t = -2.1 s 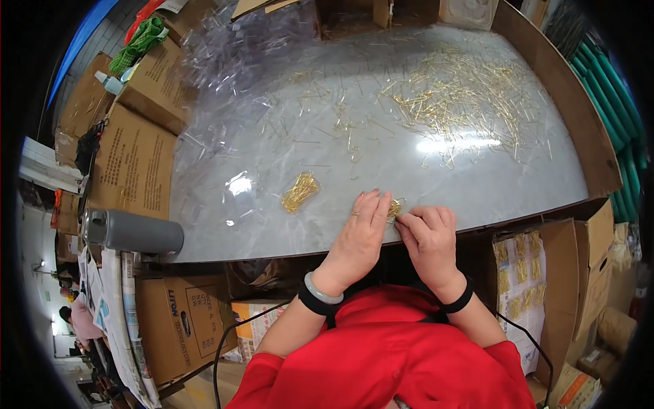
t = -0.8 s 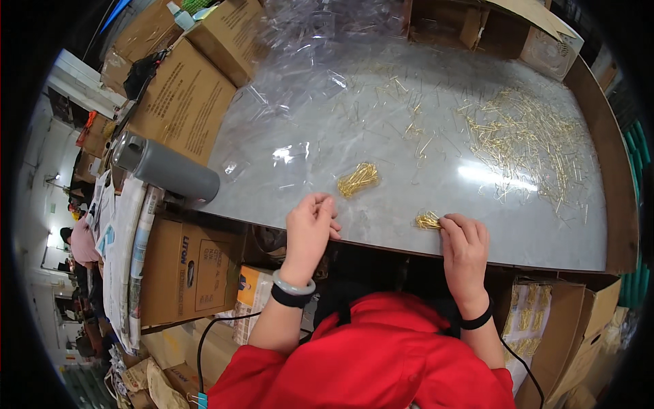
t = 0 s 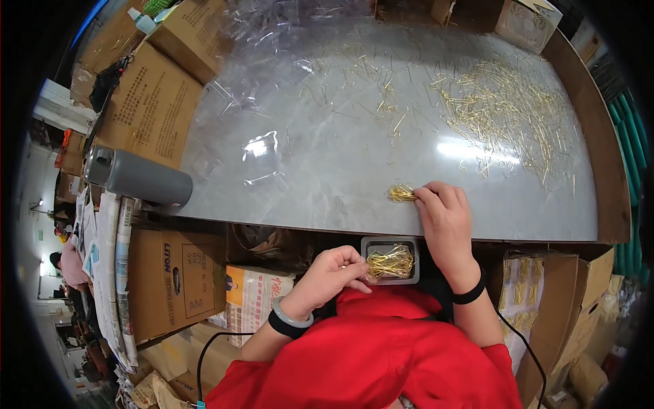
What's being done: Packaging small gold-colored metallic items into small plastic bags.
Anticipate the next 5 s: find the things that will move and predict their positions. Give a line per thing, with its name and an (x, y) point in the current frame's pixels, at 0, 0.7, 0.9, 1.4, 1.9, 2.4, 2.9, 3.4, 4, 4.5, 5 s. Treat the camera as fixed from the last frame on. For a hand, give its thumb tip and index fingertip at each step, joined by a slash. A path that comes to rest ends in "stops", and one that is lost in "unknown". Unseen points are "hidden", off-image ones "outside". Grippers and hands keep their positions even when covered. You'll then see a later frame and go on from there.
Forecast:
clear plastic pack of gold pins: (390, 262) (385, 249) (391, 216) (395, 223) (399, 221) (408, 217) (410, 219) (411, 217) (409, 219) stops
small bunch of gold pins: (402, 193) (389, 243) hidden hidden hidden hidden hidden hidden hidden hidden hidden
left hand: (364, 262)/(366, 267) (364, 252)/(364, 255) (370, 220)/(367, 209) (392, 229)/(384, 202) (391, 229)/(387, 199) (394, 226)/(397, 195) (393, 227)/(403, 204) (392, 228)/(404, 204) (395, 227)/(404, 205) (401, 231)/(401, 201) (407, 237)/(401, 198)
right hand: (421, 204)/(419, 191) (407, 243)/(402, 231) (412, 216)/(406, 203) (418, 219)/(409, 206) (420, 218)/(421, 197) (434, 208)/(436, 186) (430, 210)/(425, 200) (427, 200)/(423, 191) (427, 206)/(428, 200) (425, 202)/(425, 189) (422, 212)/(423, 202)

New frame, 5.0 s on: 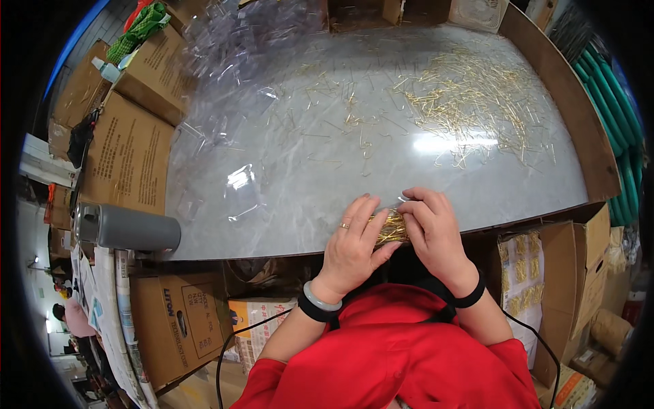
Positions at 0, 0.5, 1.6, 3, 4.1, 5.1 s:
clear plastic pack of gold pins: (390, 226) (383, 225) (386, 218) (499, 201) (568, 174) (568, 174)
loose batch of gold pins: (352, 116) (352, 116) (352, 116) (352, 116) (352, 116) (353, 152)
left hand: (395, 243)/(382, 207) (390, 245)/(372, 195) (393, 255)/(358, 178) (347, 230)/(324, 180) (362, 220)/(345, 188) (352, 211)/(319, 182)
right hand: (406, 216)/(404, 207) (383, 242)/(390, 196) (393, 238)/(391, 201) (487, 218)/(496, 188) (351, 100)/(349, 72) (388, 190)/(376, 151)

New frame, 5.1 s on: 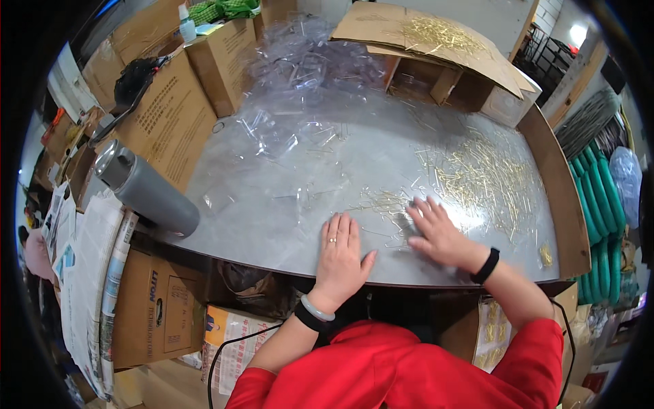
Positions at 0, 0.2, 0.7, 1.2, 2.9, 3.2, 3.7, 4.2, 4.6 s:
loose batch of gold pins: (388, 204) (396, 219) (405, 238) (398, 240) (393, 250) (392, 250) (399, 249) stops
left hand: (373, 253)/(355, 220) (382, 265)/(370, 228) (382, 264)/(371, 228) (389, 267)/(379, 227) (390, 269)/(391, 238) (392, 271)/(391, 237) (392, 269)/(389, 236) (392, 268)/(398, 240) (393, 269)/(398, 242)
right hand: (407, 243)/(404, 209) (405, 268)/(403, 239) (422, 272)/(435, 244) (425, 266)/(432, 243) (416, 239)/(404, 205) (406, 226)/(392, 190) (436, 226)/(433, 215) (371, 228)/(354, 222) (408, 233)/(388, 220)

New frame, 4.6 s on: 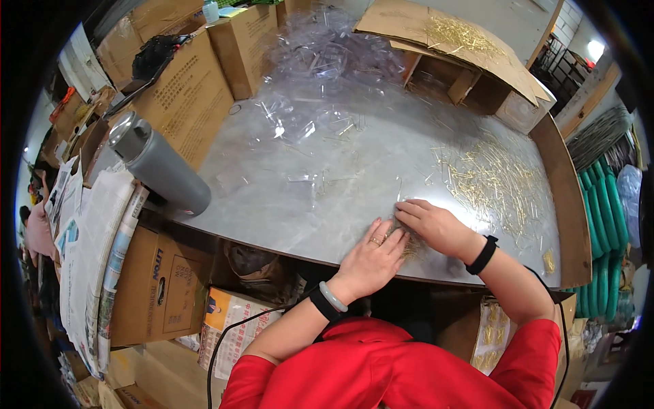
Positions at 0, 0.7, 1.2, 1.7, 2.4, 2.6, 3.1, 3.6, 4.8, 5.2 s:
loose batch of gold pins: (411, 244) (410, 246) (409, 250) (412, 250) (393, 246) (392, 246) (394, 252) (399, 246) (406, 247) (414, 245)
left hand: (401, 261)/(408, 234) (398, 260)/(406, 230) (401, 262)/(407, 224) (402, 261)/(410, 236) (381, 264)/(382, 215) (375, 267)/(374, 230) (382, 263)/(385, 239) (383, 264)/(380, 251) (395, 264)/(403, 221) (400, 255)/(411, 227)
right hand: (418, 226)/(399, 212) (418, 229)/(402, 218) (439, 260)/(439, 234) (425, 255)/(428, 231) (402, 256)/(405, 236) (405, 253)/(409, 237) (400, 263)/(406, 240) (404, 258)/(411, 237) (410, 257)/(417, 235) (411, 259)/(423, 220)

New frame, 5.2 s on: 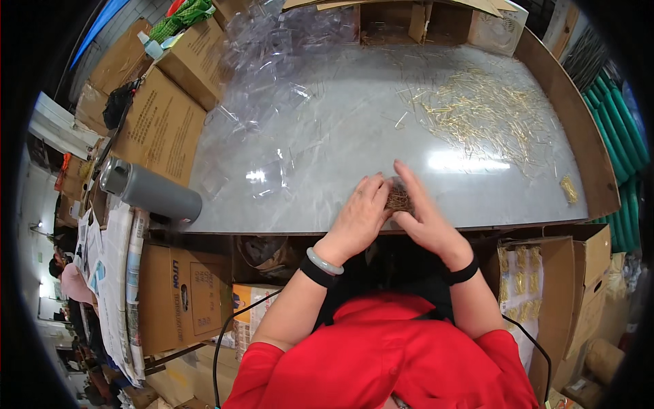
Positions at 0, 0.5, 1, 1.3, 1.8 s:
loose batch of gold pins: (398, 197) (397, 195) (397, 190) (392, 192) (390, 186)
left hand: (388, 211)/(390, 178) (391, 206)/(391, 179) (385, 197)/(385, 171) (387, 205)/(383, 182) (389, 198)/(385, 169)
right hand: (397, 213)/(398, 168) (418, 197)/(419, 182) (395, 203)/(395, 174) (398, 199)/(401, 178) (396, 186)/(396, 159)

